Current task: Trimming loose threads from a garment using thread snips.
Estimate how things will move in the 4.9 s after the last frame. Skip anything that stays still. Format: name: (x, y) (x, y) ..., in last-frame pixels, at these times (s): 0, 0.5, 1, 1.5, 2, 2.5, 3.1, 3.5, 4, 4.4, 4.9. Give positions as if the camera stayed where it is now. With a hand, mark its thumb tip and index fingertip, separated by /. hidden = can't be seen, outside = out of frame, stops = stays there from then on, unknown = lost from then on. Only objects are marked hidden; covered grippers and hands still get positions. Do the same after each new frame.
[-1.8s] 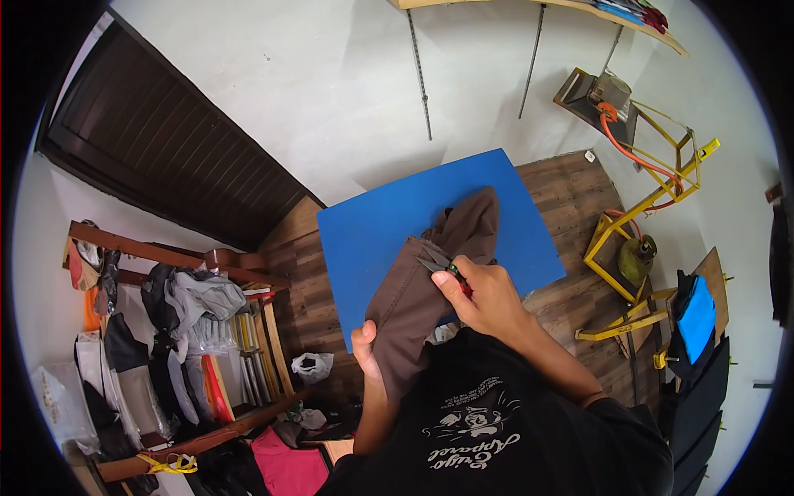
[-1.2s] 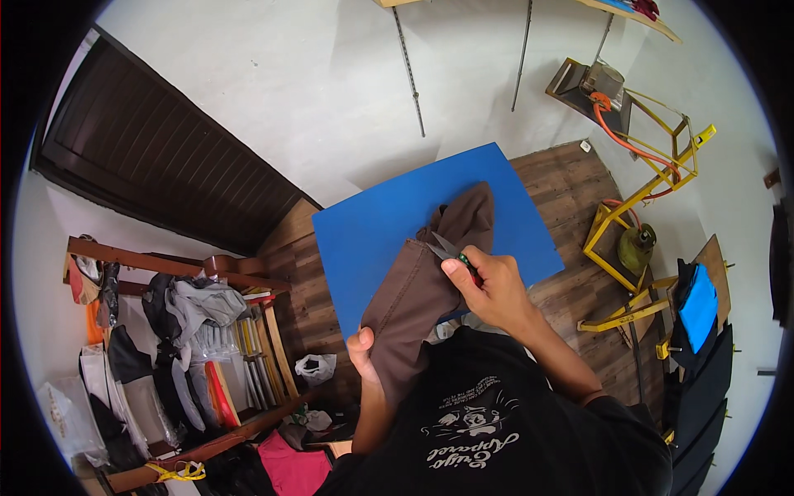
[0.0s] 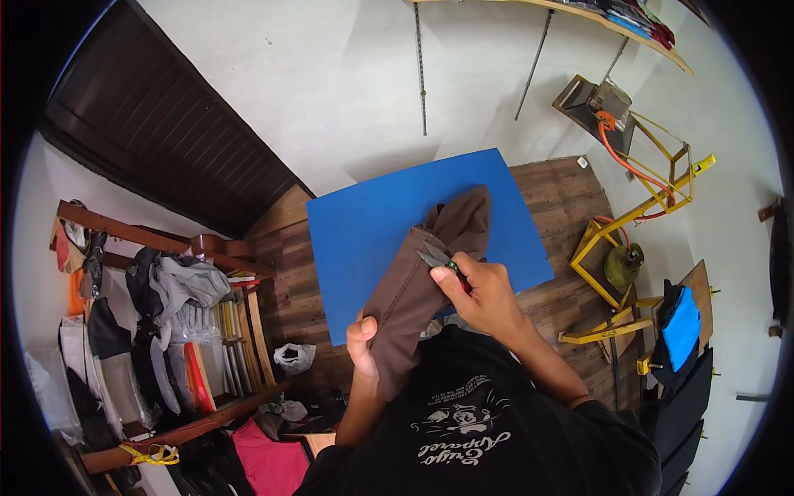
brown garment: (418, 278) (415, 269) (410, 258) (401, 265) (403, 274) (404, 279) (408, 275) (425, 266) (417, 255) (413, 255) (392, 249)
red and green thread snips: (444, 263) (436, 264) (454, 204) (433, 194) (430, 247) (425, 258) (426, 262) (474, 209) (481, 187) (477, 182) (456, 168)
left hand: (366, 320)/(397, 278) (370, 301)/(403, 261) (356, 273)/(392, 248) (349, 289)/(386, 261) (350, 309)/(383, 272) (360, 315)/(388, 274) (369, 308)/(400, 269) (377, 299)/(407, 260) (347, 279)/(393, 250) (359, 281)/(384, 246) (332, 293)/(359, 255)
right hand: (437, 273)/(461, 284) (428, 274)/(455, 281) (437, 207)/(449, 222) (417, 203)/(434, 211) (421, 258)/(445, 267) (419, 270)/(442, 277) (419, 274)/(437, 282) (454, 227)/(464, 235) (463, 201)/(468, 209) (458, 193)/(462, 201) (440, 177)/(443, 188)

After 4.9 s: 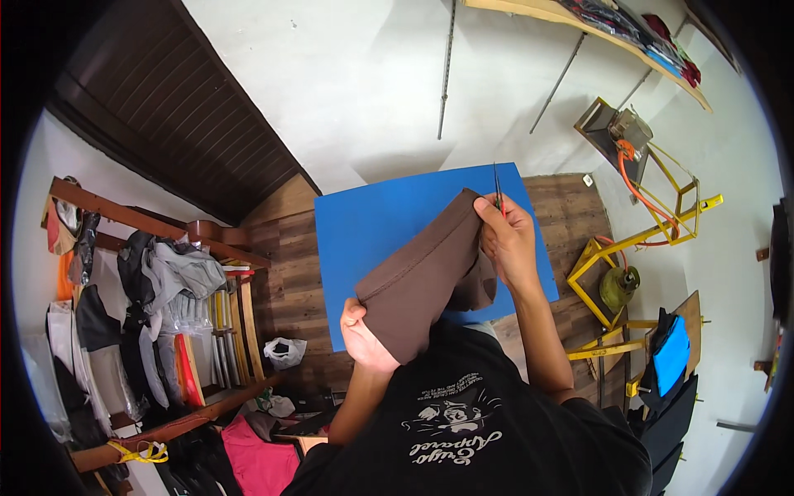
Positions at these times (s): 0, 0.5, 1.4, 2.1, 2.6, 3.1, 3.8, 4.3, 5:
brown garment: (424, 273) (422, 278) (449, 302) (465, 298) (465, 297) (462, 292) (481, 274) (561, 163) (490, 299)
red and green thread snips: (499, 195) (459, 258) (468, 289) (464, 312) (448, 338) (440, 329) (564, 195) (681, 130) (537, 311)
left hand: (355, 312)/(388, 275) (354, 327)/(389, 280) (389, 347)/(424, 303) (405, 353)/(436, 306) (412, 359)/(436, 320) (413, 357)/(434, 310) (419, 289)/(437, 253) (469, 76)/(456, 79) (508, 278)/(481, 262)
right hand: (481, 202)/(483, 214) (466, 267)/(476, 278) (468, 301)/(482, 317) (457, 329)/(479, 330) (444, 352)/(467, 348) (444, 340)/(462, 341) (530, 210)/(558, 215) (639, 122)/(663, 146) (517, 333)/(529, 301)

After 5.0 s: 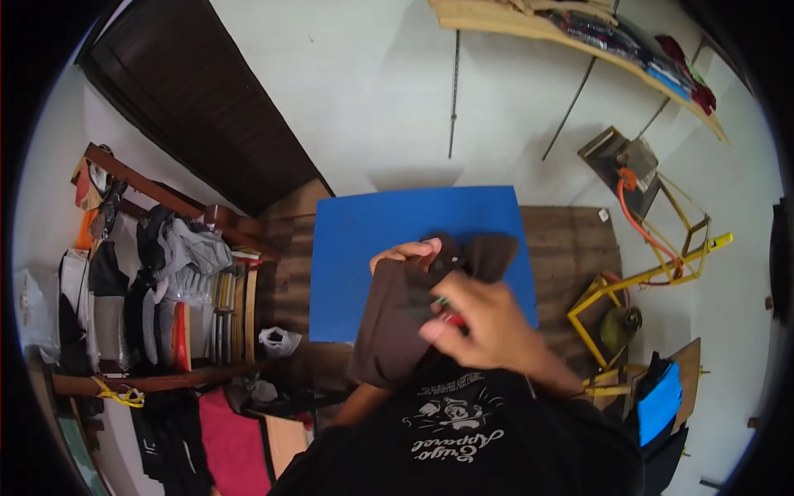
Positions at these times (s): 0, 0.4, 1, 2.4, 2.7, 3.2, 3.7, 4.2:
brown garment: (409, 298) (425, 314) (467, 320) (461, 299) (455, 298) (448, 295) (452, 284) (445, 280)
red and green thread snips: (447, 315) (456, 304) (498, 312) (483, 300) (471, 301) (462, 310) (452, 313) (437, 316)
left hand: (428, 280)/(407, 262) (462, 298)/(431, 276) (502, 317)/(477, 291) (490, 261)/(466, 244) (465, 236)/(452, 233) (458, 246)/(454, 234) (453, 231)/(443, 217) (450, 218)/(445, 205)
right hand: (422, 332)/(439, 303) (445, 321)/(466, 297) (487, 325)/(509, 315) (473, 318)/(499, 312) (463, 315)/(490, 312) (453, 324)/(473, 318) (441, 324)/(463, 320) (429, 330)/(449, 324)

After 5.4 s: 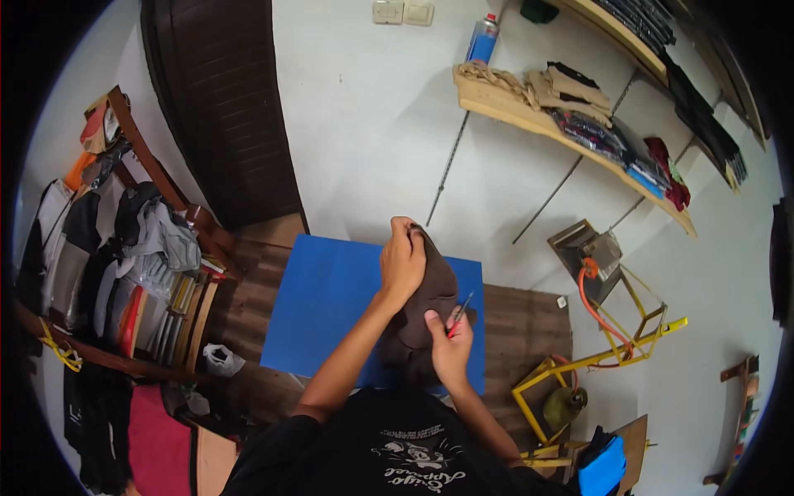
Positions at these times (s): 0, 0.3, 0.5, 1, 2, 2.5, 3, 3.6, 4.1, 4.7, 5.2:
brown garment: (426, 304) (453, 272) (435, 238) (472, 252) (387, 338) (385, 319) (393, 320) (413, 321) stops
red and green thread snips: (458, 317) (508, 255) (507, 228) (636, 212) (423, 355) (425, 322) (437, 327) (410, 351) (415, 350) (412, 355) (429, 348)
left hand: (414, 228)/(408, 225) (449, 272)/(433, 256) (460, 277)/(443, 260) (345, 325)/(340, 303) (326, 286)/(326, 299) (347, 310)/(348, 312) (379, 327)/(387, 333) (380, 345)/(388, 334) (383, 353)/(391, 335) stops
right hand: (428, 312)/(448, 325) (491, 236)/(496, 244) (497, 203)/(503, 217) (629, 179)/(630, 184) (399, 358)/(410, 340) (390, 329)/(417, 337) (412, 327)/(431, 339) (401, 364)/(418, 348) (408, 361)/(422, 353) (401, 366)/(420, 356) (417, 357)/(431, 351)

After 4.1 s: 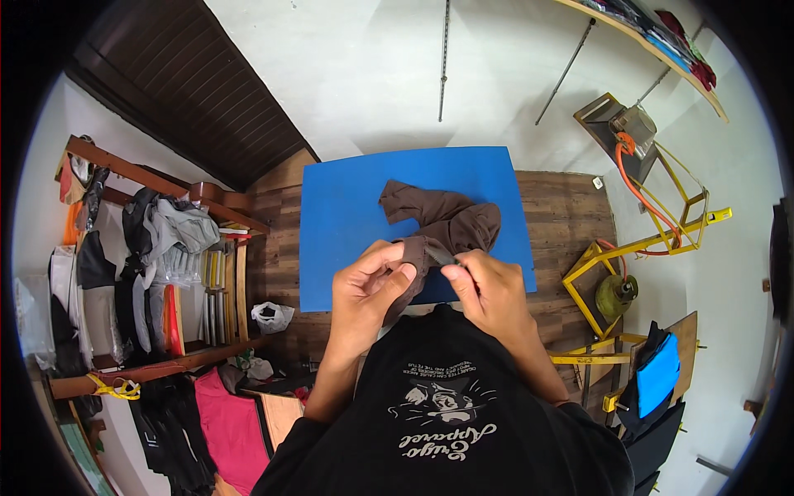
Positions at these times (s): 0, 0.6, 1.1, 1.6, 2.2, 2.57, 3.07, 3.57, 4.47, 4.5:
brown garment: (440, 229) (444, 228) (445, 226) (449, 228) (455, 225) (459, 225) (454, 219) (453, 211) (445, 196) (447, 196)
red and green thread snips: (448, 260) (445, 267) (464, 255) (449, 266) (459, 262) (459, 263) (451, 257) (453, 249) (475, 215) (479, 212)
left hand: (410, 272)/(415, 248) (413, 272)/(411, 243) (412, 270)/(411, 244) (416, 271)/(415, 241) (423, 267)/(422, 238) (416, 256)/(425, 246) (411, 250)/(412, 237) (415, 240)/(415, 226) (436, 226)/(433, 211) (434, 225)/(431, 210)
right hand: (442, 275)/(457, 262) (435, 284)/(455, 266) (451, 269)/(467, 258) (440, 284)/(461, 267) (448, 277)/(466, 261) (448, 278)/(468, 259) (440, 273)/(459, 253) (445, 261)/(460, 251) (458, 222)/(461, 221) (461, 218)/(460, 219)

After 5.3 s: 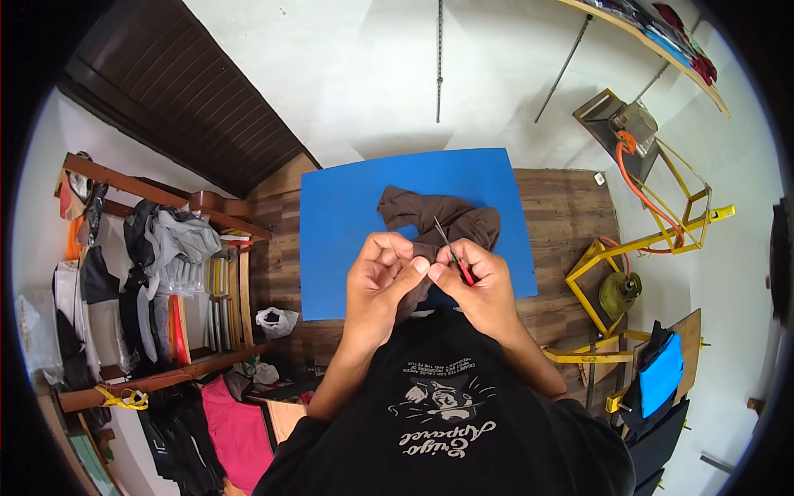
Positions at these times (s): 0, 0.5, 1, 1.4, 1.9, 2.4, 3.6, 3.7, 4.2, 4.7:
brown garment: (434, 226) (437, 239) (441, 241) (440, 247) (438, 247) (434, 254) (442, 226) (444, 224) (422, 227) (412, 249)
red and green thread snips: (454, 253) (451, 278) (449, 280) (476, 248) (482, 240) (471, 213) (466, 242) (486, 222) (492, 215) (505, 241)
left hand: (421, 265)/(406, 248) (409, 277)/(393, 245) (417, 277)/(398, 244) (421, 275)/(399, 243) (431, 280)/(424, 254) (422, 287)/(433, 266) (425, 253)/(439, 245) (429, 249)/(443, 239) (459, 248)/(462, 213) (476, 266)/(474, 231)
right hand: (433, 268)/(442, 270) (434, 291)/(451, 275) (433, 294)/(454, 288) (459, 266)/(459, 269) (456, 246)/(458, 251) (452, 220)/(460, 223) (455, 249)/(467, 247) (465, 233)/(472, 230) (466, 222)/(470, 208) (485, 229)/(487, 231)

